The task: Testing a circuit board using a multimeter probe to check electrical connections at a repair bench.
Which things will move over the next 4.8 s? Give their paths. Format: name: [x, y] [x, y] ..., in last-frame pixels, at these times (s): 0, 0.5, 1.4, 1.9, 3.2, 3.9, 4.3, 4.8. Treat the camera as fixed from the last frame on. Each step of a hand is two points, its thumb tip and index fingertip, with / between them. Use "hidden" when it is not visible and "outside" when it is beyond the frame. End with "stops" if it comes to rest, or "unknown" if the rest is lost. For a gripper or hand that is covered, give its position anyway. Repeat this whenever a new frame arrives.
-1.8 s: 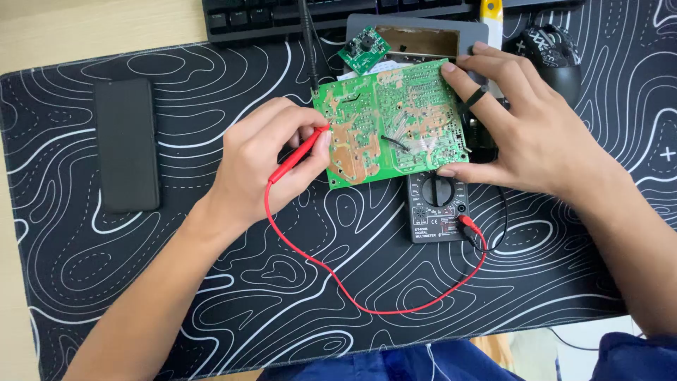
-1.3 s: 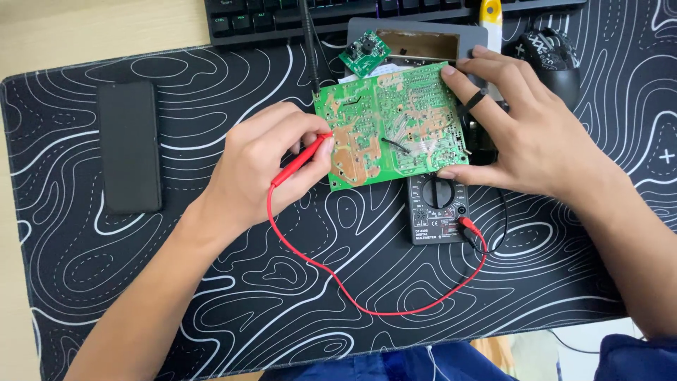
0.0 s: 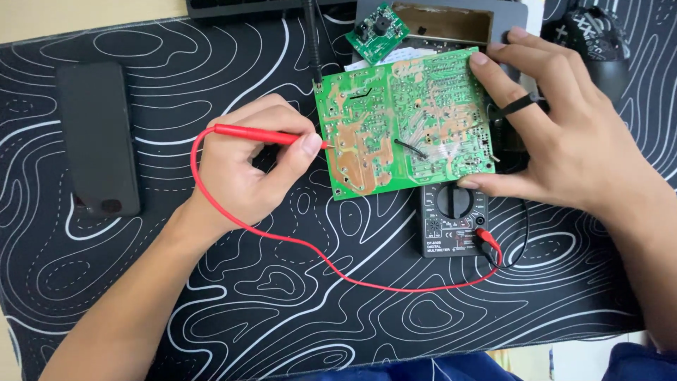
red multimeter probe: [268, 137] [273, 151] [270, 132] [269, 135] [264, 140] [258, 119] stops
left hand: [315, 135]/[313, 156] [318, 143]/[318, 162] [311, 114]/[275, 172] [311, 124]/[277, 176] [302, 121]/[279, 164] [307, 125]/[308, 112] [303, 135]/[310, 115] [303, 137]/[309, 117]

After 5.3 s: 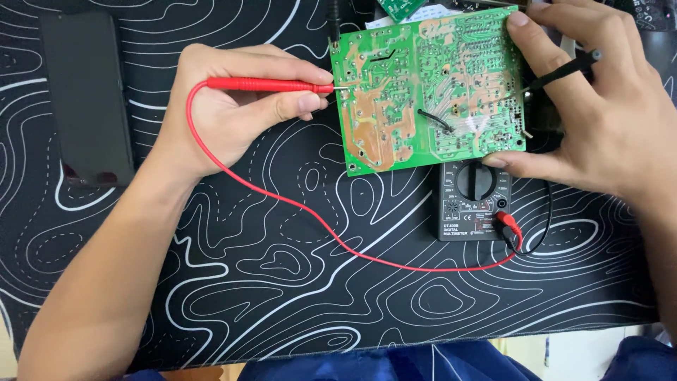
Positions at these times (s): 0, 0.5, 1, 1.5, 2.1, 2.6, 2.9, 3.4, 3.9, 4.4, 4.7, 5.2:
red multimeter probe: [271, 85] [278, 85] [284, 86] [293, 87] [298, 93] [309, 119] [308, 120] [304, 111] [306, 119] [290, 101] [284, 96] [283, 87]
left hand: [322, 103]/[327, 85] [326, 102]/[333, 83] [333, 101]/[341, 82] [342, 99]/[349, 76] [346, 97]/[350, 77] [349, 104]/[355, 89] [347, 107]/[358, 91] [351, 92]/[351, 88] [347, 93]/[354, 98] [335, 88]/[341, 82] [330, 86]/[335, 76] [328, 91]/[337, 75]

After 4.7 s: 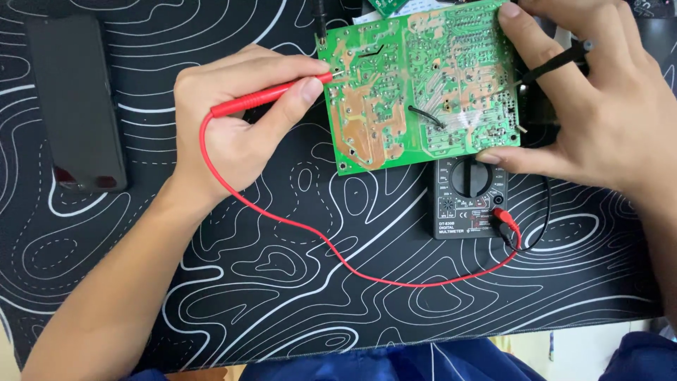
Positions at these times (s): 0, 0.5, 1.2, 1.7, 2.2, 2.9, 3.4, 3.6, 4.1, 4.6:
red multimeter probe: [271, 94] [269, 85] [253, 79] [255, 82] [257, 78] [274, 85] [272, 83] [272, 84] [274, 77] [282, 84]
left hand: [318, 82]/[323, 72] [316, 88]/[325, 70] [298, 87]/[309, 67] [300, 89]/[312, 70] [305, 88]/[314, 69] [321, 90]/[330, 72] [318, 84]/[330, 72] [319, 85]/[329, 72] [318, 73]/[331, 57] [325, 77]/[328, 54]

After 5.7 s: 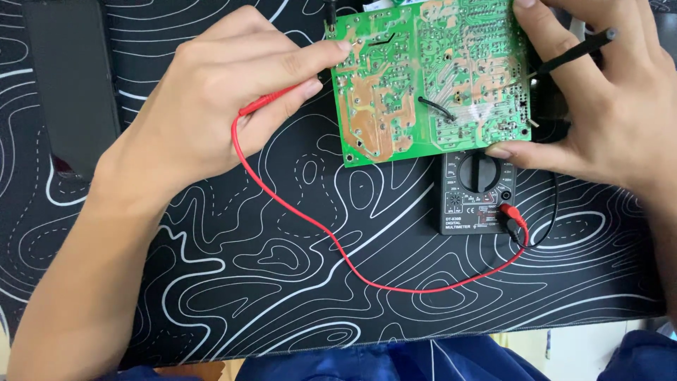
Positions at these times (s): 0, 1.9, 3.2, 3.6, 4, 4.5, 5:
red multimeter probe: [284, 91] [260, 55] [263, 64] [260, 65] [263, 67] [276, 65] [290, 95]
left hand: [315, 81]/[341, 57] [319, 23]/[313, 49] [317, 25]/[315, 44] [315, 24]/[313, 48] [316, 28]/[313, 48] [326, 31]/[321, 50] [337, 76]/[336, 60]

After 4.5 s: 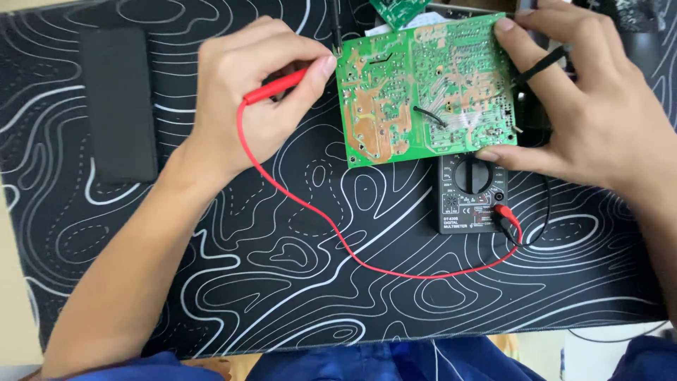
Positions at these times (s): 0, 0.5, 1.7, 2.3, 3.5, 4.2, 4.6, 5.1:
red multimeter probe: [287, 81] [298, 106] [290, 108] [307, 129] [288, 93] [283, 77] [283, 75] [278, 78]
left hand: [329, 53]/[325, 69] [339, 90]/[338, 77] [329, 98]/[342, 102] [352, 120]/[357, 119] [330, 89]/[338, 81] [326, 75]/[334, 61] [328, 76]/[336, 56] [320, 82]/[328, 59]

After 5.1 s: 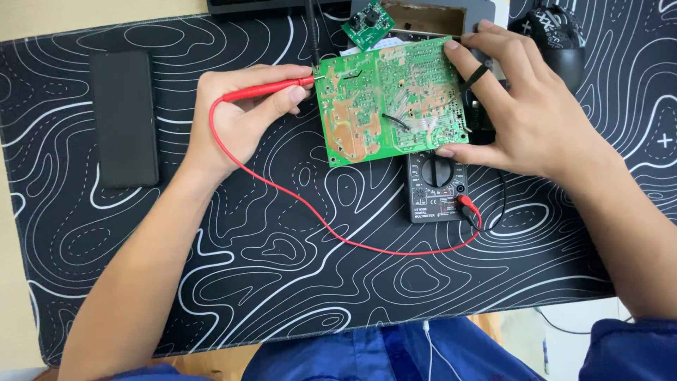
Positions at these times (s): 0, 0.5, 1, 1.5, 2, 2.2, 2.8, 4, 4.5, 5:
red multimeter probe: [269, 89] [271, 101] [270, 97] [272, 97] [280, 110] [281, 111] [284, 113] [290, 115] [287, 117] [283, 110]
left hand: [303, 92]/[310, 73] [298, 102]/[306, 79] [298, 95]/[308, 78] [300, 91]/[311, 82] [309, 106]/[321, 98] [310, 106]/[321, 98] [313, 107]/[323, 98] [319, 111]/[330, 100] [315, 111]/[325, 104] [311, 107]/[322, 95]

